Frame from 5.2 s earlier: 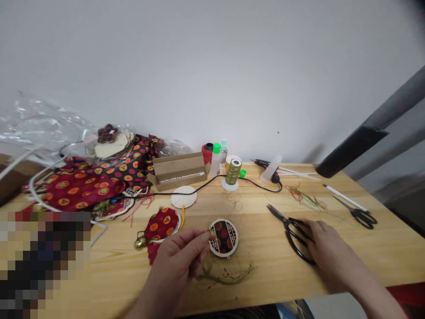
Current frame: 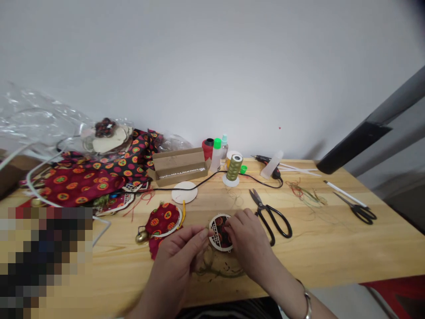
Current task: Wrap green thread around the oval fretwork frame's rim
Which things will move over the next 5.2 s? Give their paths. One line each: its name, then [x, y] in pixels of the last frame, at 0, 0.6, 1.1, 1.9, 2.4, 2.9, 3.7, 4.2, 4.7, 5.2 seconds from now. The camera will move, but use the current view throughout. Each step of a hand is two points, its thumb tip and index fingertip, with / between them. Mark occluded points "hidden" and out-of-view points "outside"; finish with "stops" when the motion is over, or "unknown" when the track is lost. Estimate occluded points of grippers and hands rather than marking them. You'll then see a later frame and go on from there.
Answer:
bundle of green thread: [220, 273] [218, 274] [220, 273] [221, 275] [221, 275] [214, 272] [211, 264] [211, 259] [213, 265] [217, 268]
left hand: [209, 231]/[211, 233] [208, 231]/[209, 231] [209, 225]/[213, 229] [218, 234]/[219, 251] [197, 230]/[194, 231] [190, 245]/[180, 261] [188, 235]/[186, 250] [193, 231]/[188, 247] [193, 235]/[189, 253] [193, 232]/[190, 247]
right hand: [229, 226]/[228, 231] [230, 224]/[226, 232] [224, 236]/[224, 244] [224, 232]/[222, 236] [237, 220]/[232, 223] [219, 247]/[214, 223] [218, 246]/[210, 228] [218, 247]/[211, 228] [219, 245]/[212, 228] [236, 240]/[231, 229]

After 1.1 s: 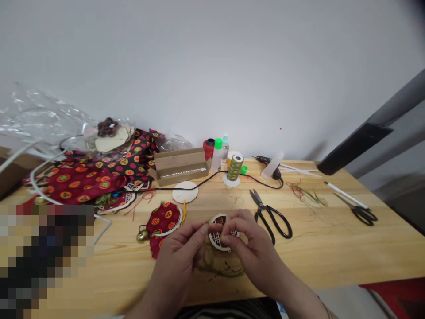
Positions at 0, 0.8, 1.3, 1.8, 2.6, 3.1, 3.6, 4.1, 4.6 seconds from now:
bundle of green thread: [220, 272] [222, 273] [222, 273] [215, 270] [212, 262] [212, 257] [215, 263] [219, 266] [224, 271]
left hand: [210, 224]/[214, 229] [219, 233]/[220, 249] [199, 229]/[195, 230] [192, 243]/[182, 258] [190, 233]/[187, 248] [195, 229]/[190, 245] [195, 233]/[191, 250] [195, 230]/[191, 245] [202, 226]/[199, 230]
right hand: [225, 235]/[225, 243] [225, 231]/[223, 236] [238, 220]/[233, 223] [219, 246]/[215, 223] [218, 245]/[211, 227] [219, 246]/[212, 228] [220, 244]/[212, 227] [236, 240]/[232, 229] [272, 227]/[273, 218]

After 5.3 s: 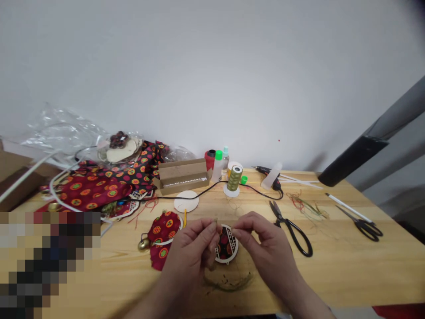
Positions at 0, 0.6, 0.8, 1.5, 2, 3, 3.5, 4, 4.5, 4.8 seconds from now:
bundle of green thread: [224, 285] [224, 289] [224, 289] [225, 288] [225, 290] [226, 288] [227, 286] [224, 285] [218, 281] [216, 281]
left hand: [221, 222]/[221, 230] [222, 228]/[224, 241] [221, 229]/[223, 239] [225, 230]/[227, 246] [228, 232]/[225, 252] [227, 232]/[233, 248] [233, 240]/[235, 252] [225, 227]/[229, 235] [211, 215]/[213, 207] [208, 215]/[206, 199]
right hand: [236, 229]/[235, 237] [223, 225]/[225, 225] [224, 228]/[229, 233] [226, 229]/[226, 230] [224, 232]/[219, 222] [229, 229]/[234, 236] [235, 223]/[239, 229] [234, 212]/[228, 200] [215, 217]/[201, 208] [209, 222]/[202, 227]

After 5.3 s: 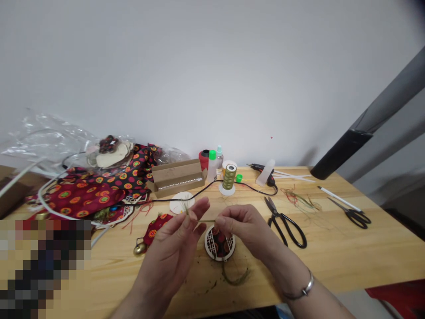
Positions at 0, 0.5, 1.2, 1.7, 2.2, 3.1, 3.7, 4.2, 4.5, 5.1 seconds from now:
bundle of green thread: [224, 261] [218, 230] [216, 238] [211, 261] [207, 283] [213, 251] [212, 261] [211, 273] [212, 270] [209, 269]
left hand: [191, 213]/[198, 212] [196, 235]/[195, 252] unknown
right hand: [215, 220]/[218, 231] [238, 198]/[246, 214] [229, 195]/[236, 209] [220, 211]/[232, 224] [219, 218]/[228, 232] [221, 214]/[227, 225] [223, 225]/[223, 239] [216, 226]/[214, 232] [218, 220]/[220, 228] [223, 214]/[229, 224]

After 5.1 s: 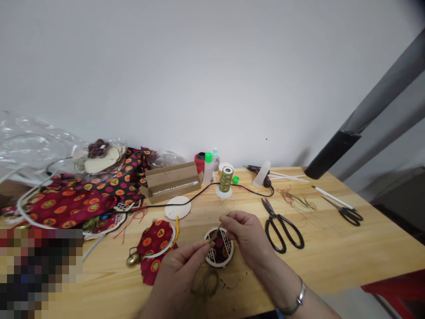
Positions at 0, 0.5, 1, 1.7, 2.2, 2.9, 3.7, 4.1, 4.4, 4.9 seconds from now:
large black scissors: [279, 223] [279, 223] [279, 223] [279, 223] [269, 216] [279, 223] [261, 277] [246, 267] [245, 264] [256, 286]
left hand: [215, 244]/[218, 248] [213, 244]/[219, 243] [197, 224]/[204, 219] [222, 238]/[219, 252] [216, 236]/[217, 240] [218, 233]/[217, 234] [217, 233]/[218, 234] [220, 238]/[227, 238] [219, 237]/[226, 236] [199, 226]/[200, 226]
right hand: [221, 219]/[227, 229] [221, 219]/[230, 231] [217, 226]/[222, 236] [213, 234]/[216, 243] [264, 222]/[261, 223] [286, 234]/[284, 220] [262, 300]/[249, 284] [241, 290]/[243, 284] [237, 276]/[241, 279] [268, 311]/[266, 296]

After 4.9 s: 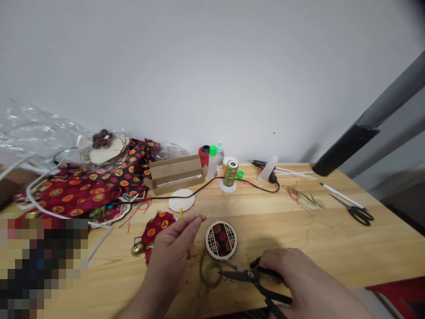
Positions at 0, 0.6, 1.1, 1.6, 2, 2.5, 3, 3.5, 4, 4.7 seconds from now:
large black scissors: [261, 282] [287, 229] [280, 226] [285, 226] stops
bundle of green thread: [210, 272] [210, 274] [210, 273] [209, 273] [209, 274] [207, 280] [205, 271] [221, 283] [229, 272] [216, 236]
left hand: [202, 220]/[204, 219] [201, 222]/[203, 222] [204, 222]/[207, 224] [206, 224]/[209, 224] [212, 225]/[214, 225] [209, 207]/[210, 206] [203, 199]/[205, 201] [234, 195]/[235, 201] [238, 189]/[240, 193] [222, 178]/[223, 183]
right hand: [272, 306]/[269, 291] [288, 233]/[288, 224] [278, 235]/[273, 227] [252, 250]/[249, 261] [250, 236]/[252, 248] [247, 248]/[248, 258] [247, 216]/[250, 225] [251, 213]/[251, 224] [244, 193]/[243, 202] [228, 184]/[223, 185]

